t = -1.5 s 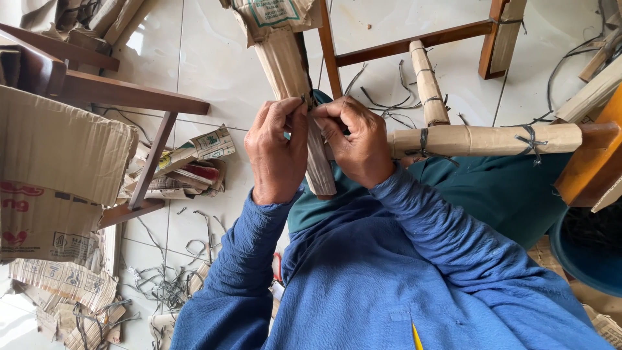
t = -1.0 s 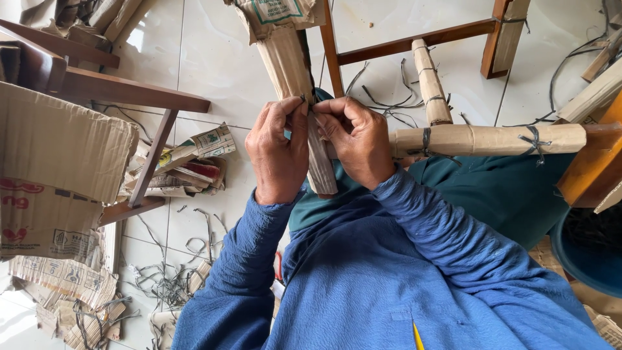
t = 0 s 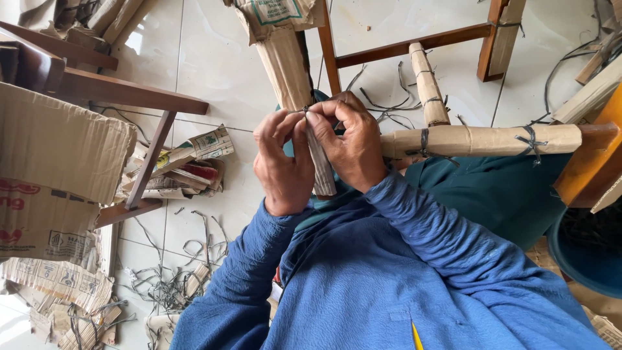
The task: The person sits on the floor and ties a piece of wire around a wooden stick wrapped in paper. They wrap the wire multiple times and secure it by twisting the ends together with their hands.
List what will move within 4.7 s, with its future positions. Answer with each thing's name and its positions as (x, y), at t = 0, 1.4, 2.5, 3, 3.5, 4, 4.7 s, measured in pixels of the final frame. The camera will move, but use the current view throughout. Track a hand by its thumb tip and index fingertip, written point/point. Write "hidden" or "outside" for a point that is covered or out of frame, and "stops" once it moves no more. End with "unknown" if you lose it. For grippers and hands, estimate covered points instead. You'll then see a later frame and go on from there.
left hand: (299, 124)/(282, 112) (301, 116)/(302, 112) (302, 112)/(303, 110) (300, 114)/(302, 114) (300, 117)/(301, 115) (289, 112)/(292, 112) (301, 107)/(300, 104)
right hand: (311, 112)/(310, 110) (317, 107)/(313, 107) (320, 112)/(313, 107) (318, 112)/(312, 108) (318, 114)/(312, 111) (317, 111)/(320, 111) (324, 97)/(319, 90)

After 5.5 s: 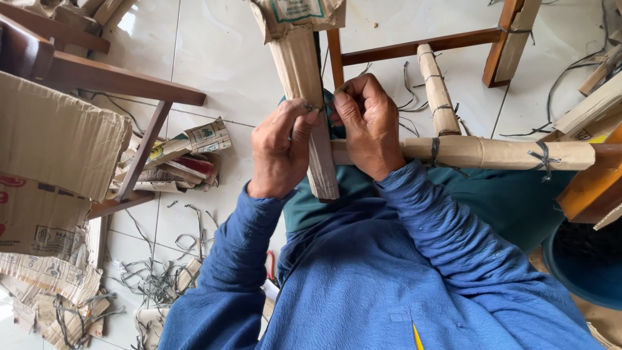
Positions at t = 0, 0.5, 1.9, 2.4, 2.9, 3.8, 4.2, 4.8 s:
left hand: (312, 109)/(315, 116) (320, 109)/(325, 111) (318, 111)/(321, 112) (315, 110)/(318, 113) (310, 110)/(313, 112) (311, 118)/(287, 91) (309, 124)/(288, 92) (311, 123)/(292, 107)
right hand: (342, 89)/(340, 99) (328, 109)/(326, 109) (333, 108)/(329, 106) (343, 95)/(339, 97) (332, 123)/(325, 119) (336, 117)/(324, 114) (335, 120)/(320, 113) (335, 120)/(324, 109)

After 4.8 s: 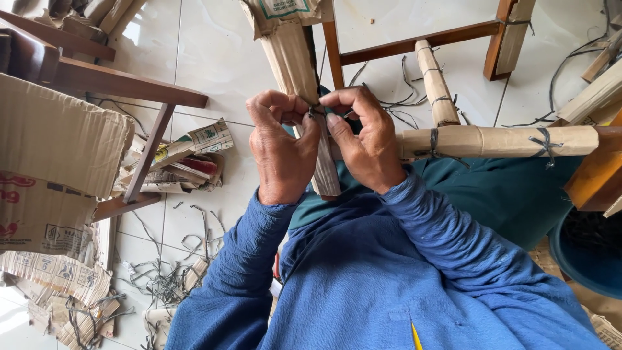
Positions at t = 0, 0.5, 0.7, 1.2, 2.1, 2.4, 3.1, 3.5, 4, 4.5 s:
left hand: (307, 116)/(287, 99) (306, 120)/(288, 109) (305, 122)/(290, 110) (301, 122)/(280, 117) (292, 122)/(269, 110) (295, 123)/(270, 110) (295, 120)/(303, 109) (302, 117)/(282, 101) (301, 113)/(273, 113) (298, 113)/(272, 127)
right hand: (329, 111)/(318, 100) (324, 83)/(327, 91) (327, 79)/(331, 90) (325, 81)/(330, 93) (323, 84)/(331, 94) (323, 82)/(331, 94) (324, 80)/(332, 91) (326, 81)/(331, 90) (326, 79)/(331, 90) (327, 74)/(332, 84)

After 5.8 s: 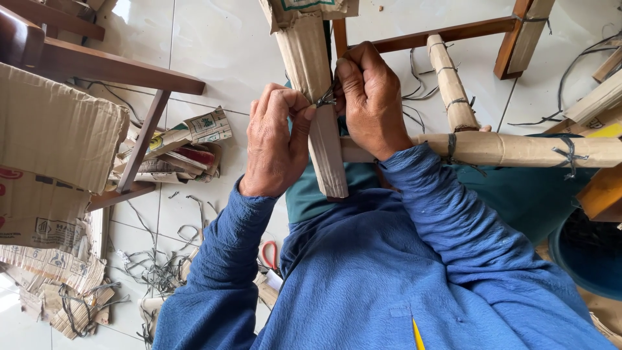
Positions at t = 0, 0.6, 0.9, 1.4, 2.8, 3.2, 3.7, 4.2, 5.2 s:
dark gray tie wire: (324, 100) (325, 100) (328, 98) (329, 101) (306, 113) (320, 103) (325, 106) (321, 113) (334, 107)
left hand: (307, 107)/(303, 113) (316, 105)/(316, 100) (315, 103)/(317, 103) (308, 104)/(313, 97) (319, 113)/(306, 118) (310, 123)/(299, 102) (313, 110)/(314, 104) (305, 110)/(313, 111) (344, 160)/(329, 141)
right hand: (343, 61)/(343, 76) (333, 81)/(338, 91) (339, 85)/(340, 81) (335, 99)/(339, 100) (307, 118)/(314, 115) (345, 96)/(347, 83) (327, 117)/(339, 131) (316, 128)/(330, 159) (365, 190)/(368, 191)

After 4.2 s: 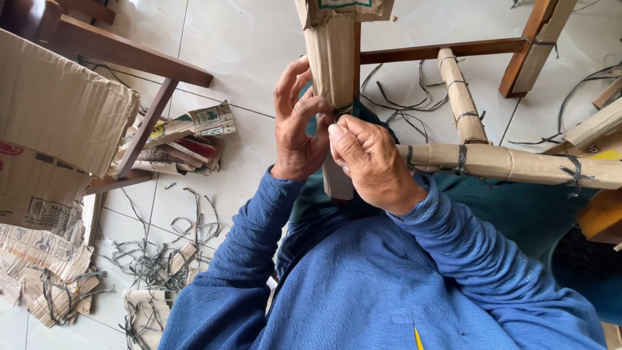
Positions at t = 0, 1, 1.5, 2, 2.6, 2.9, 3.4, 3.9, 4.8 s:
wooden chair frame wrapped in cardboard: (475, 159) (474, 157) (490, 162) (503, 152) (502, 147) (503, 149) (494, 157) stops
dark gray tie wire: (340, 112) (354, 106) stops
dark gray tie wire: hidden hidden hidden hidden (394, 145) (386, 153) (368, 170) (369, 171) (392, 194)
left hand: (324, 108)/(331, 110) (351, 163)/(337, 143) (353, 158)/(320, 131) (366, 159)/(332, 132) (361, 159)/(337, 128) (312, 145)/(342, 144) (333, 146)/(336, 144) (313, 135)/(330, 134) (295, 166)/(317, 147)
right hand: (334, 126)/(345, 158) (370, 194)/(372, 195) (292, 165)/(304, 148) (398, 128)/(406, 121) (402, 150)/(399, 147) (364, 172)/(375, 190) (365, 172)/(359, 174) (378, 176)/(373, 174) (414, 223)/(410, 224)

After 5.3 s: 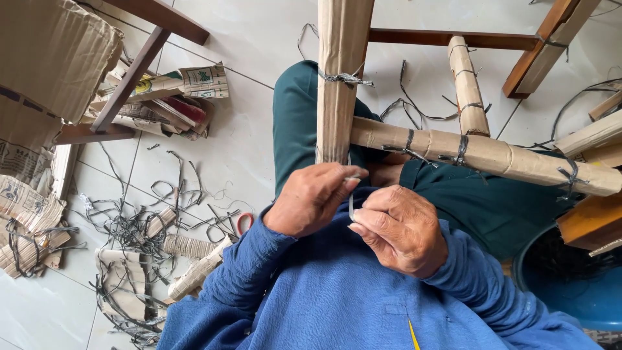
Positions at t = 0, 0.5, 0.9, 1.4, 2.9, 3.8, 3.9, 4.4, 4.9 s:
dark gray tie wire: (351, 197) (348, 202) (357, 196) (351, 192) outside outside outside outside hidden
left hand: (357, 181)/(364, 171) (359, 206)/(348, 200) (357, 199)/(342, 203) (351, 192)/(343, 198) outside outside outside outside outside
right hand: (352, 223)/(350, 219) (351, 208)/(348, 206) (360, 197)/(359, 196) (363, 181)/(358, 174) outside outside outside outside outside

